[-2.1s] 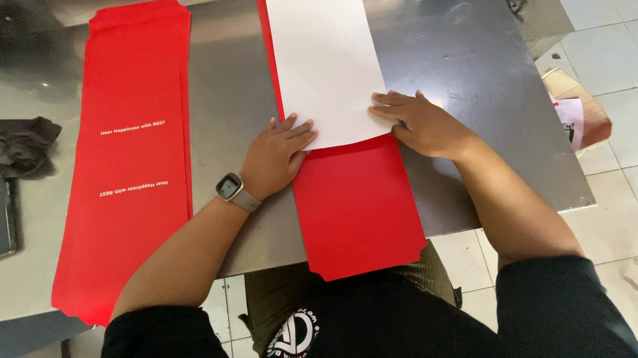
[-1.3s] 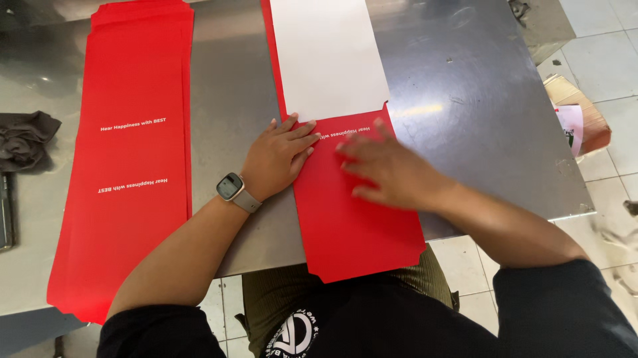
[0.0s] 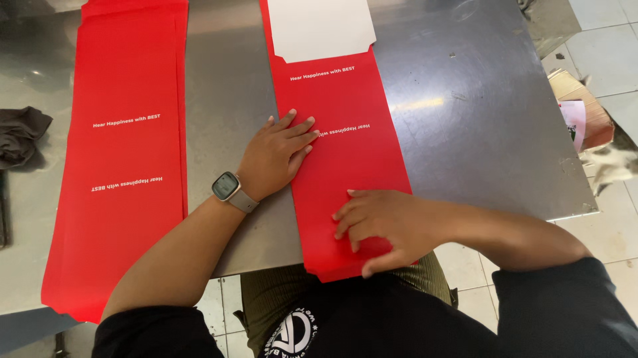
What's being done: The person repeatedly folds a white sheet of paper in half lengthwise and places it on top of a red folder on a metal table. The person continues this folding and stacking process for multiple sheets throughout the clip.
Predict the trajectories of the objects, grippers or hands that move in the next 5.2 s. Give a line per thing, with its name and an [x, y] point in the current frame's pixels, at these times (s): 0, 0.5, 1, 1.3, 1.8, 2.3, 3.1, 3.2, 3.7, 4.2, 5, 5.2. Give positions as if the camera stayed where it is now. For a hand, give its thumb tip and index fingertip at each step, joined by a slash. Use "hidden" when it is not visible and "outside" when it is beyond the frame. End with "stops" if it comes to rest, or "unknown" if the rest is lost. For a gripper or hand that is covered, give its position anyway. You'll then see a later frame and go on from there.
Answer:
red and white paper sheet: [339, 129] [338, 110] [354, 135] [359, 139] [377, 171] [376, 141] [347, 109] [345, 103] [339, 93] [337, 88] stops
left hand: [311, 145]/[318, 135] [290, 190]/[311, 161] [353, 218]/[351, 225] [347, 231]/[356, 225] [339, 227]/[354, 202] [339, 201]/[349, 213] [320, 174]/[337, 163] [318, 172]/[332, 157] [312, 172]/[329, 149] [310, 167]/[326, 144] stops
right hand: [363, 284]/[359, 253] [388, 173]/[400, 183] [349, 190]/[323, 185] [348, 211]/[346, 215] [392, 186]/[396, 179] [443, 141]/[445, 148] [401, 140]/[405, 136] [402, 134]/[404, 130] [395, 133]/[394, 123] [393, 140]/[389, 121] [393, 152]/[386, 123] [394, 150]/[388, 122]

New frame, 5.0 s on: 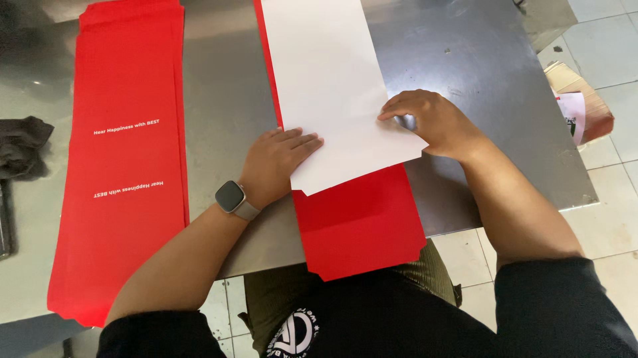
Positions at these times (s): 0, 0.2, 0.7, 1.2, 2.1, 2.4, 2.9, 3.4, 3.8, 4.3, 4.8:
right hand: [388, 149]/[381, 121] [389, 148]/[383, 121] [391, 147]/[382, 120] [394, 148]/[383, 120] [394, 147]/[383, 122] [394, 149]/[383, 122] [392, 150]/[383, 122] [391, 151]/[386, 123] [390, 152]/[384, 123] [405, 143]/[383, 121] [398, 139]/[378, 116]

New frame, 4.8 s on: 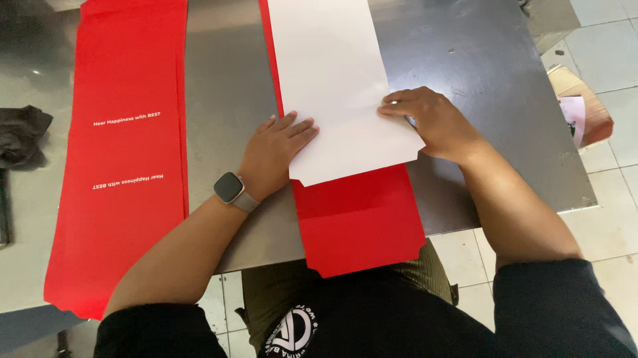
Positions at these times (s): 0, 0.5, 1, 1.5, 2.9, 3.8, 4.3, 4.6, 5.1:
red and white paper sheet: [332, 80] [334, 93] [330, 108] [314, 96] [296, 50] [296, 50] hidden hidden hidden
red and white paper sheet: [358, 215] [358, 215] [358, 215] [343, 170] [325, 123] [319, 126] [329, 124] [323, 124] [329, 122]
left hand: [304, 154]/[317, 135] [280, 148]/[309, 124] [296, 150]/[318, 140] [289, 138]/[313, 137] [305, 191]/[314, 165] [335, 217]/[341, 209] [333, 212]/[342, 189] [289, 128]/[283, 99] [281, 130]/[256, 90]
right hand: [401, 137]/[382, 113] [404, 114]/[377, 103] [363, 140]/[351, 129] [351, 282]/[346, 246] [368, 193]/[355, 170] [333, 212]/[326, 210] [341, 204]/[327, 197] [346, 192]/[318, 198] [347, 190]/[322, 194]

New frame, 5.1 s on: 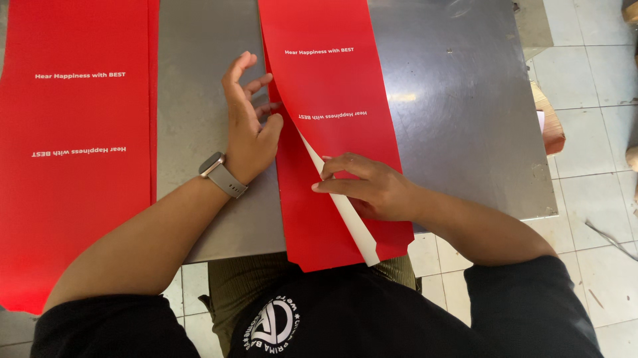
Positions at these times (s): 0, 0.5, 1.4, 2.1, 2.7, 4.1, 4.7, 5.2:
red and white paper sheet: [335, 109] [335, 110] [378, 141] [347, 85] [333, 106] [334, 73] stops
left hand: [275, 111]/[253, 61] [272, 116]/[254, 56] [310, 118]/[275, 60] [290, 135]/[293, 137] [301, 125]/[289, 130] [288, 123]/[304, 114] stops
right hand: [341, 183]/[318, 187] [341, 183]/[319, 187] [467, 139]/[466, 151] [394, 158]/[411, 157] [396, 128]/[401, 133] [396, 138]/[384, 118] stops

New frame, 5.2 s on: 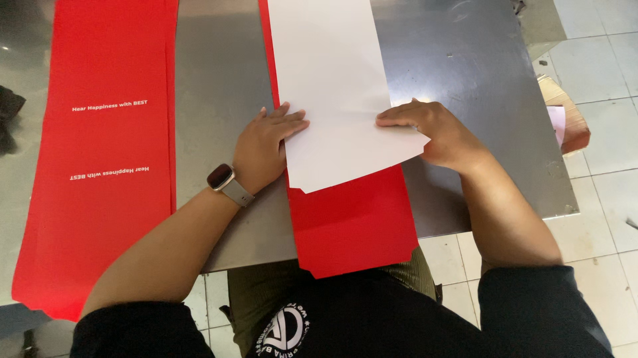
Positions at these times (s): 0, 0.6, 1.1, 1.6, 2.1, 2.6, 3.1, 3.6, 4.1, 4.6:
right hand: [399, 148]/[383, 124] [405, 148]/[384, 123] [405, 149]/[383, 122] [411, 147]/[385, 122] [414, 148]/[385, 122] [431, 152]/[385, 124] [438, 151]/[384, 121] [423, 153]/[384, 119] [405, 146]/[381, 119] [399, 131]/[380, 115]

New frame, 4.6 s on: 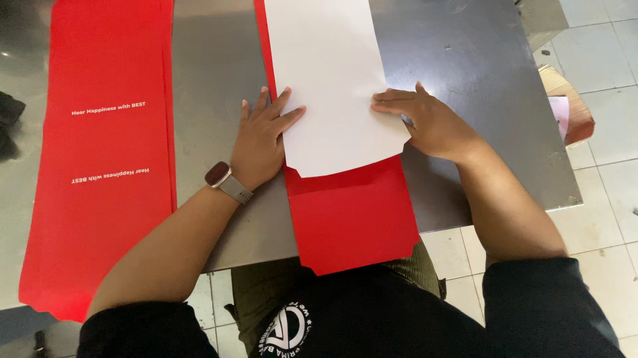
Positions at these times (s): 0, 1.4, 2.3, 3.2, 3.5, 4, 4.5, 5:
red and white paper sheet: [329, 76] [326, 52] [313, 19] [313, 19] [313, 19] hidden hidden hidden
red and white paper sheet: [352, 212] [352, 212] [352, 212] [332, 114] [332, 111] [330, 108] stops
stack of red paper sheets: [352, 214] [352, 214] [338, 139] [333, 122] stops
left hand: [286, 127]/[303, 112] [289, 125]/[306, 112] [290, 126]/[304, 110] [290, 124]/[305, 109] [290, 123]/[304, 110] [291, 119]/[302, 103] stops
right hand: [396, 126]/[377, 110] [391, 119]/[376, 110] [357, 278]/[291, 242] [347, 253]/[294, 221] [346, 265]/[299, 216] [341, 241]/[340, 229] [349, 217]/[341, 181] [348, 220]/[346, 176]

